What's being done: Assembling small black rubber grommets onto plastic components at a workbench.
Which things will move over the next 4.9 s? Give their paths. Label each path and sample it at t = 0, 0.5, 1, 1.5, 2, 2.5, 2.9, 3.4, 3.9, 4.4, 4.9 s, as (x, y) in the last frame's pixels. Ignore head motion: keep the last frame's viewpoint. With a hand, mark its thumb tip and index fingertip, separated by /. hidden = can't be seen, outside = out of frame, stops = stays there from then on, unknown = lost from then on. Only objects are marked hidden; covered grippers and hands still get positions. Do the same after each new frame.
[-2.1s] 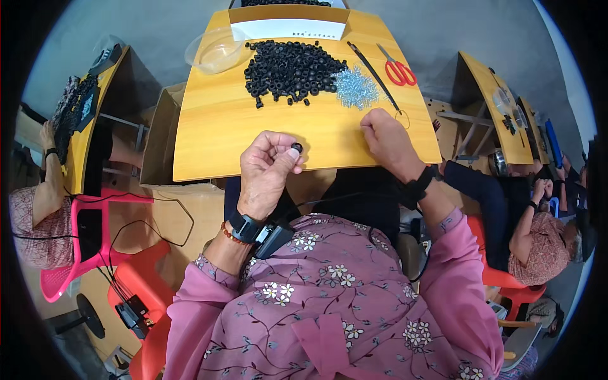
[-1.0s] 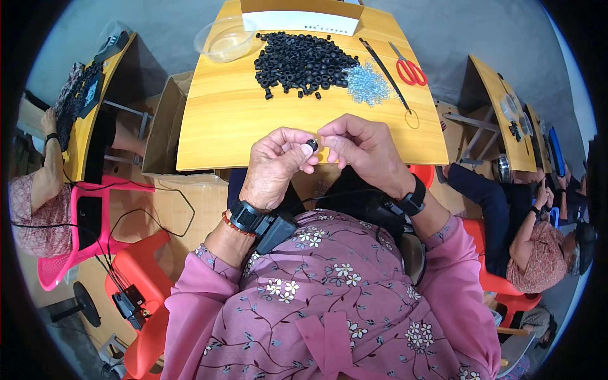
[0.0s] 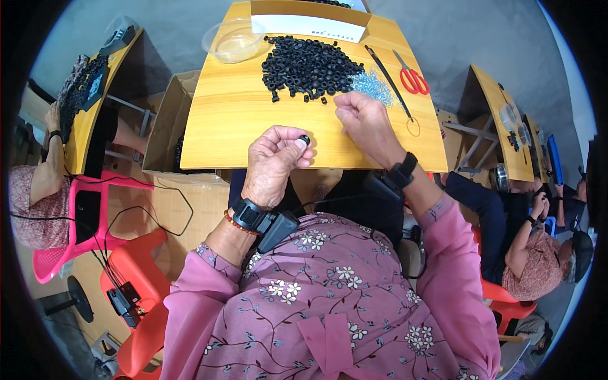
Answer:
black plastic plunger insert: (324, 100) (325, 117) (326, 135) (322, 133) (318, 137) (314, 139) (314, 141) (313, 143) (304, 138) stops
right hand: (340, 110)/(338, 103) (328, 101)/(332, 100) (332, 137)/(324, 128) (333, 134)/(325, 128) (327, 138)/(323, 132) (324, 141)/(320, 135) (324, 144)/(321, 139) (324, 146)/(318, 142) (315, 141)/(309, 139) (316, 139)/(310, 136) (315, 139)/(310, 131)

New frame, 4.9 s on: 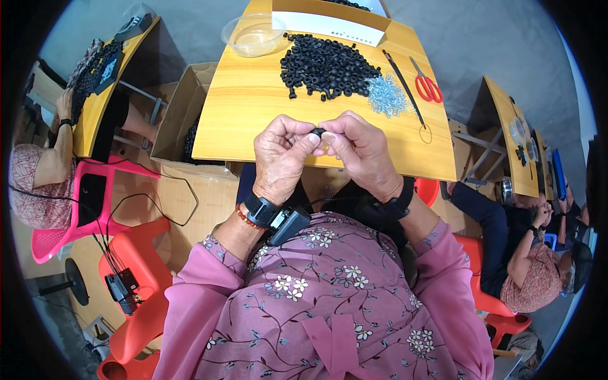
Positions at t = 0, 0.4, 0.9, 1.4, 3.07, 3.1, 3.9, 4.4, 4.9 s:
black plastic cup-shaped housing: (316, 132) (321, 134) (320, 133) (319, 134) (321, 138) (320, 138) (321, 145) (328, 144) (328, 144)
left hand: (316, 136)/(313, 130) (319, 138)/(316, 133) (317, 139)/(315, 136) (318, 139)/(314, 136) (319, 141)/(316, 139) (317, 141)/(315, 139) (315, 140)/(311, 141) (320, 140)/(324, 141) (321, 141)/(322, 141)
right hand: (330, 137)/(326, 129) (332, 139)/(330, 132) (329, 138)/(326, 136) (332, 138)/(325, 130) (331, 146)/(328, 136) (330, 148)/(327, 135) (321, 152)/(323, 141) (332, 154)/(326, 136) (329, 153)/(327, 132)

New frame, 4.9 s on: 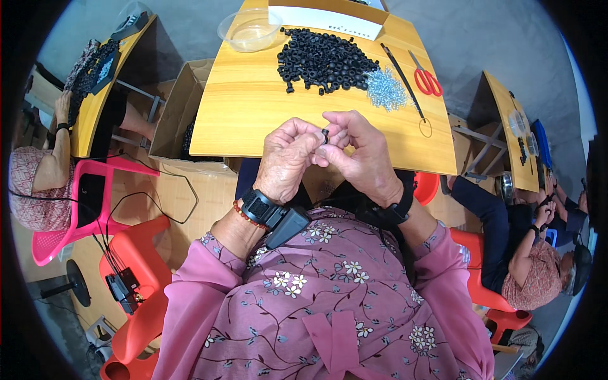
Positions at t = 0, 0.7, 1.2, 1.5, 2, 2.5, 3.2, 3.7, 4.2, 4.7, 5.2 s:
left hand: (318, 134)/(319, 134) (318, 133)/(324, 138) (323, 137)/(322, 146) (322, 136)/(324, 145) (322, 134)/(326, 144) (325, 136)/(323, 143) (313, 129)/(320, 138) (310, 128)/(319, 135) (314, 131)/(327, 140) (316, 133)/(328, 148) (318, 132)/(331, 144)
right hand: (326, 147)/(324, 125) (332, 144)/(334, 129) (331, 151)/(335, 137) (334, 152)/(337, 141) (339, 137)/(337, 142) (334, 138)/(333, 147) (331, 141)/(323, 132) (324, 142)/(329, 131) (322, 154)/(335, 144) (323, 157)/(343, 149) (323, 156)/(333, 147)

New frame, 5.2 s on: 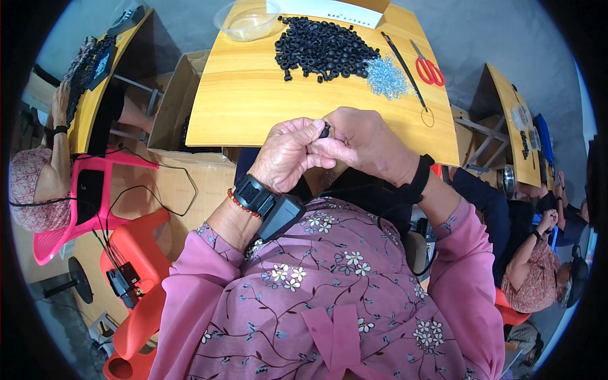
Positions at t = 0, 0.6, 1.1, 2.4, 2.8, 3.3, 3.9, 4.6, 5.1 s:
right hand: (323, 144)/(333, 136) (322, 149)/(329, 134) (321, 142)/(327, 132) (337, 127)/(332, 123) (339, 133)/(336, 133) (340, 132)/(333, 129) (338, 123)/(328, 117) (347, 126)/(335, 120) (344, 127)/(337, 121)

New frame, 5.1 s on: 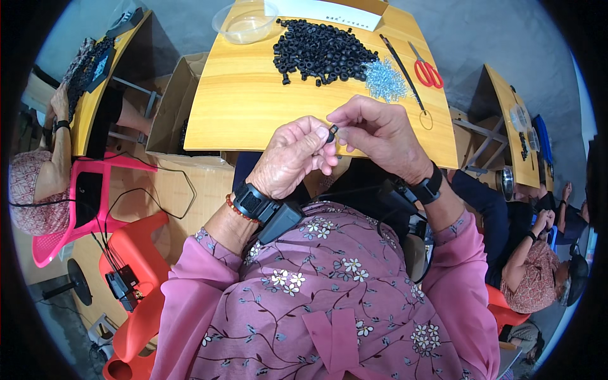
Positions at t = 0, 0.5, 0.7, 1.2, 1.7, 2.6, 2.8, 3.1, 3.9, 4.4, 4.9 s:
black plastic cup-shaped housing: (331, 136) (330, 135) (330, 134) (327, 135) (322, 136) (322, 133) (321, 134) (316, 133) (328, 141) (319, 136) (322, 134)
black plastic plunger insert: (333, 129) (334, 130) (332, 130) (328, 129) (324, 128) (322, 127) (322, 128) (318, 126) (330, 133) (322, 128) (323, 128)
left hand: (321, 128)/(330, 136) (321, 129)/(328, 131) (320, 129)/(326, 130) (322, 130)/(327, 130) (314, 129)/(319, 129) (311, 126)/(316, 131) (310, 126)/(316, 131) (309, 126)/(315, 129) (318, 132)/(327, 136) (311, 129)/(317, 132) (311, 127)/(317, 133)
right hand: (342, 131)/(335, 125) (346, 133)/(340, 128) (345, 133)/(341, 129) (340, 132)/(340, 128) (333, 139)/(328, 123) (320, 143)/(326, 130) (319, 145)/(322, 129) (319, 144)/(317, 130) (337, 132)/(333, 132) (330, 140)/(325, 126) (320, 149)/(331, 137)

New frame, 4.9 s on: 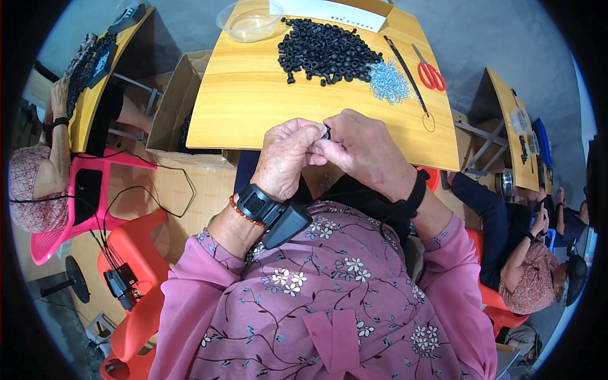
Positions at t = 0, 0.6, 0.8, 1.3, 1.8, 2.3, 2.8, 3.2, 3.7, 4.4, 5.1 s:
black plastic cup-shaped housing: (327, 134) (335, 134) (333, 136) (334, 145) (322, 124) (149, 94) (155, 90) hidden hidden hidden hidden
small metal spring: hidden hidden hidden hidden hidden hidden hidden hidden hidden (391, 105) (370, 117)
left hand: (316, 127)/(322, 133) (319, 125)/(327, 134) (321, 131)/(328, 139) (327, 136)/(333, 145) (306, 118)/(317, 122) (155, 94)/(155, 95) (162, 90)/(167, 86) (275, 101)/(277, 91) (312, 105)/(320, 77) (311, 96)/(318, 83) (326, 106)/(330, 97)
right hand: (325, 149)/(336, 138) (332, 146)/(339, 134) (333, 148)/(343, 140) (334, 157)/(345, 154) (344, 139)/(344, 121) (348, 110)/(346, 100) (392, 94)/(389, 87) (381, 111)/(378, 107) (386, 113)/(381, 106) (395, 109)/(388, 97) (380, 119)/(375, 111)

